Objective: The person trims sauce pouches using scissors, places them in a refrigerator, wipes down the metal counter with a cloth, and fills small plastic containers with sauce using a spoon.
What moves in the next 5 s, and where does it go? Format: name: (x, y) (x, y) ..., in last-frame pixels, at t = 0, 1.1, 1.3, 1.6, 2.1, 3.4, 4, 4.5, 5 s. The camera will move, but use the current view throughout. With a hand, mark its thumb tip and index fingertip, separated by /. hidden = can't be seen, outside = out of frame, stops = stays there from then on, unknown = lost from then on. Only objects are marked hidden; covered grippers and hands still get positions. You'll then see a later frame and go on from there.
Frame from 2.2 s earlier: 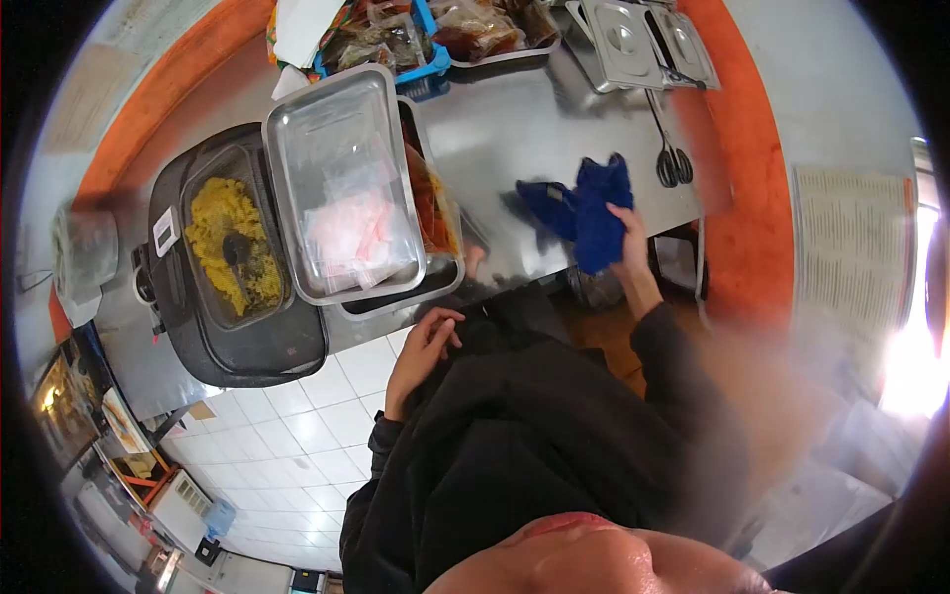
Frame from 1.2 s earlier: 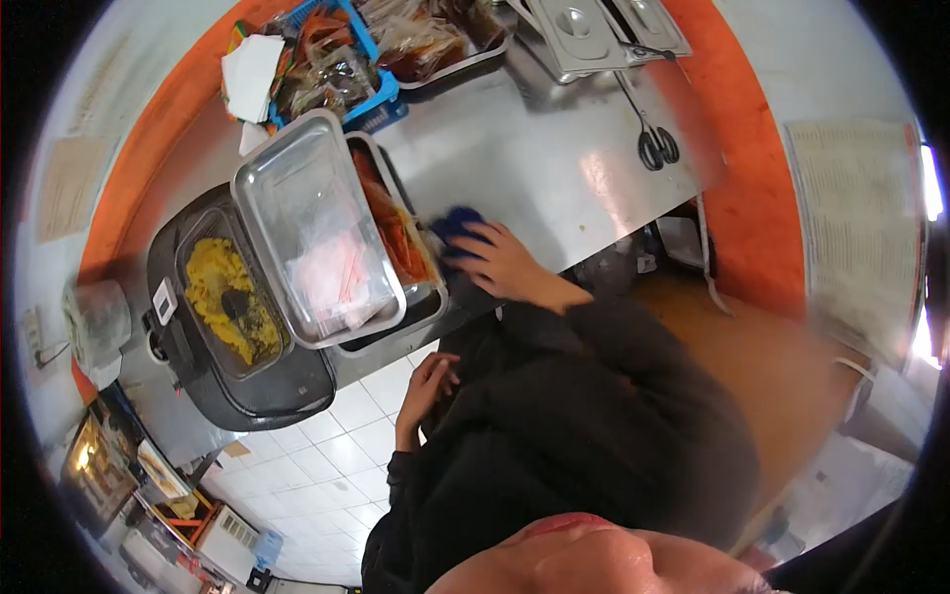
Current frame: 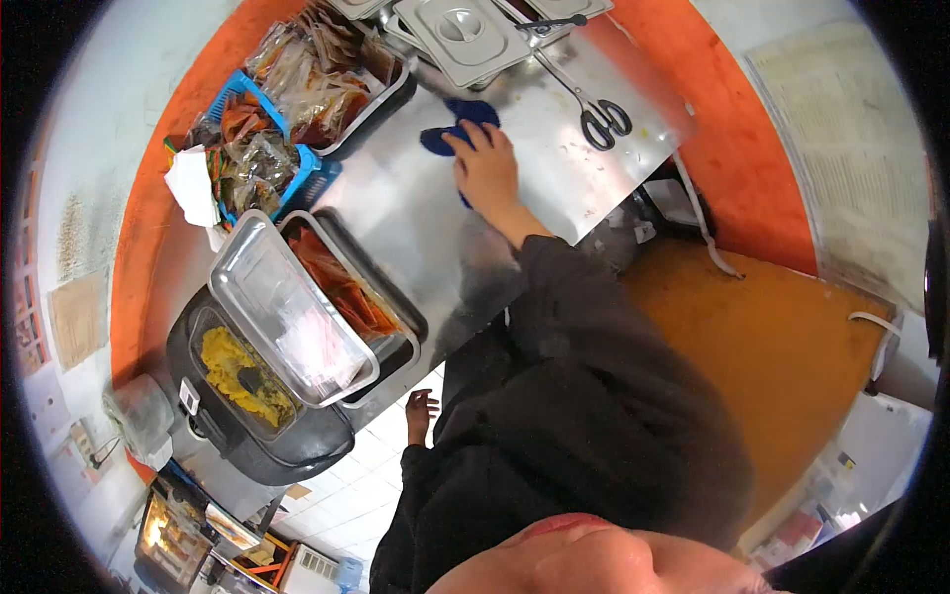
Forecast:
dark blue cloth: (466, 134) (431, 124) (485, 141) (543, 149) (626, 184) (433, 107) (588, 175) (635, 96) (617, 65)
black-handled scissors: (588, 107) (588, 107) (588, 107) (588, 107) (588, 107) (588, 107) (588, 107) (617, 71) (567, 105)
left hand: (423, 391)/(429, 390) (414, 384)/(425, 385) (432, 394)/(435, 394) (433, 378)/(437, 375) (434, 384)/(440, 383) (455, 406)/(452, 399) (432, 387)/(437, 386) (449, 370)/(450, 368) (471, 362)/(473, 359)
right hand: (456, 154)/(445, 132) (434, 161)/(419, 142) (492, 170)/(472, 157) (555, 166)/(537, 148) (638, 199)/(630, 177) (425, 134)/(415, 118) (622, 179)/(611, 161) (659, 82)/(650, 62) (628, 44)/(629, 17)

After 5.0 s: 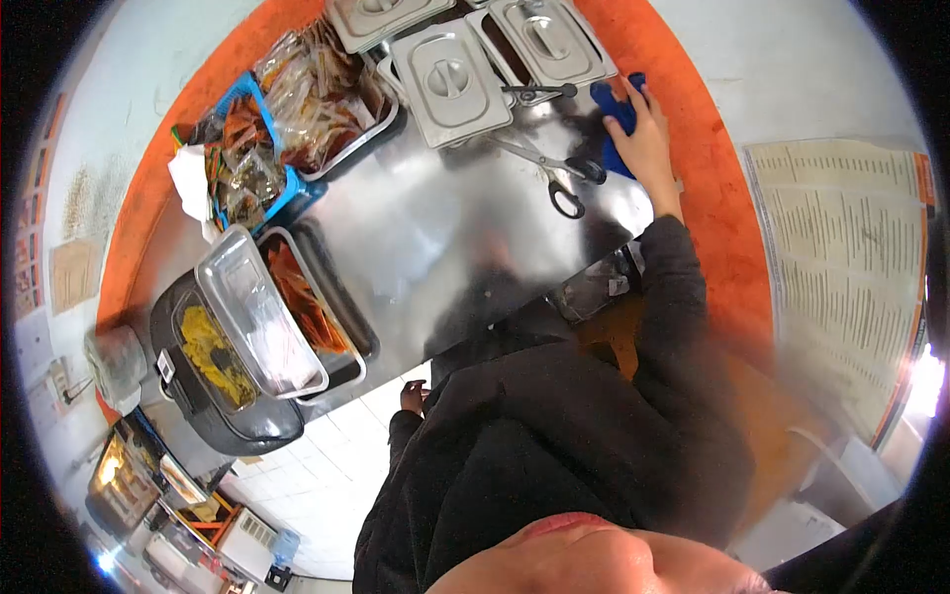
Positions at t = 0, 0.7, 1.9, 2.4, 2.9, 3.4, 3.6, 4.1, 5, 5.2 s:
shallow steel tray: (260, 312) (260, 312) (296, 300) (396, 282) (377, 267) stops
bunch of clear zip bags: (279, 353) (279, 353) (328, 334) (401, 304) stops
steel pan lid: (380, 12) (380, 12) (380, 12) (380, 12) (380, 12) (376, 2) (383, 3) (510, 35) (520, 37) (520, 37)
left hand: (420, 382)/(424, 378) (403, 404)/(406, 402) (296, 427)/(293, 419) (365, 428)/(365, 427) (336, 410)/(339, 407) (465, 340)/(452, 308) (467, 341)/(461, 310) (479, 307)/(465, 275) (432, 409)/(440, 409) (402, 404)/(415, 402)
right hand: (618, 121)/(627, 92) (562, 346)/(565, 345) (379, 346)/(381, 329) (463, 313)/(466, 300) (423, 105)/(431, 97) outside outside (508, 32)/(488, 13) (566, 319)/(556, 312) (583, 332)/(578, 324)

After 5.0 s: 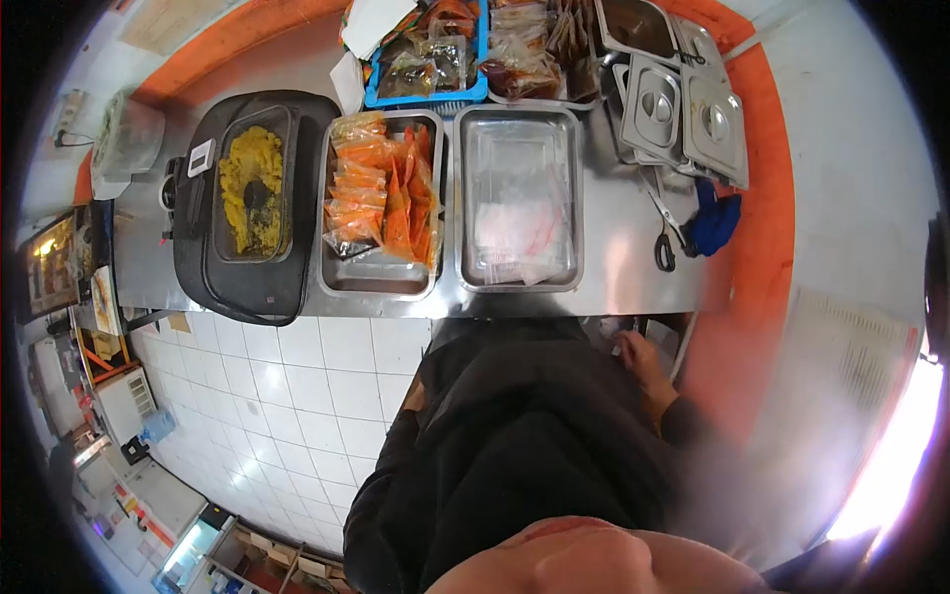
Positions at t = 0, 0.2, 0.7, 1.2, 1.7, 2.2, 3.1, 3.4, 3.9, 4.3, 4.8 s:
bunch of clear zip bags: (518, 239) (518, 239) (526, 246) (531, 236) (511, 264) (505, 281) (609, 224) (608, 226) (599, 209) stops
small clear zip bag: hidden hidden hidden hidden hidden hidden hidden hidden (646, 223) (622, 244) (610, 258)
left hand: (426, 372)/(430, 376) (418, 349)/(427, 354) (519, 250)/(527, 203) (528, 264)/(529, 214) (501, 266)/(512, 237) (488, 250)/(496, 222) (483, 251)/(496, 235) (452, 338)/(452, 352) (531, 297)/(515, 289) (615, 251)/(611, 240) (606, 257)/(601, 257)
right hand: (616, 346)/(613, 335) (604, 369)/(603, 360) (585, 365)/(585, 360) (581, 263)/(590, 241) (519, 290)/(529, 237) (526, 301)/(514, 269) (633, 248)/(632, 218) (636, 258)/(636, 222) (641, 219)/(642, 216) (640, 228)/(635, 232) (622, 256)/(615, 263)

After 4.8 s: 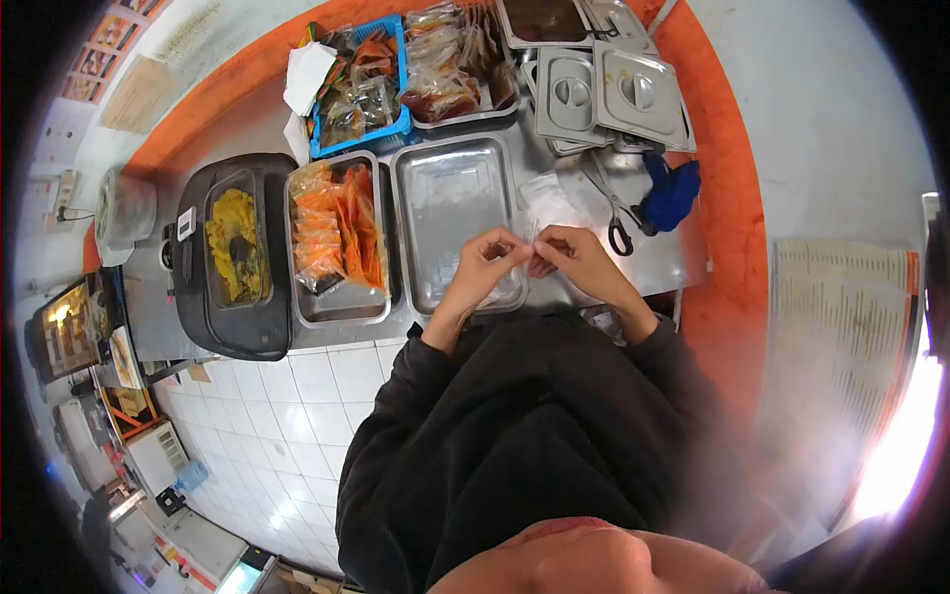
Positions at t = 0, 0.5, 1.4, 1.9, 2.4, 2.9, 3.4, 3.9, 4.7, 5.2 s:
small clear zip bag: (530, 252) (527, 242) (556, 220) (536, 184) (447, 87) (474, 6) outside outside outside outside
black sauce spoon: (582, 34) (582, 34) (582, 34) (582, 34) (557, 33) (560, 34) (560, 24) (585, 2) outside outside
left hand: (527, 253)/(524, 253) (527, 246)/(524, 248) (551, 222)/(538, 228) (535, 203)/(539, 153) (440, 89)/(440, 73) (481, 3)/outside outside outside (556, 9)/outside (554, 6)/outside
right hand: (537, 248)/(536, 257) (531, 239)/(535, 251) (571, 227)/(572, 212) (552, 188)/(554, 170) (577, 24)/(575, 22) (572, 28)/(570, 26) (591, 24)/(586, 24) (615, 12)/(614, 10) outside (611, 1)/outside

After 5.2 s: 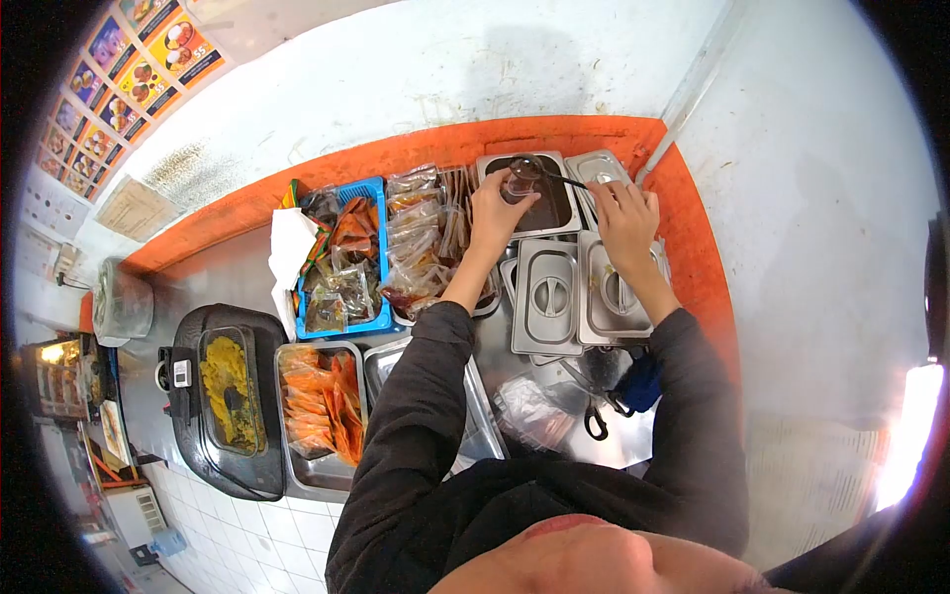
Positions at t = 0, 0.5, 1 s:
right hand: (597, 196)/(593, 185) (593, 189)/(594, 185) (564, 211)/(565, 200)

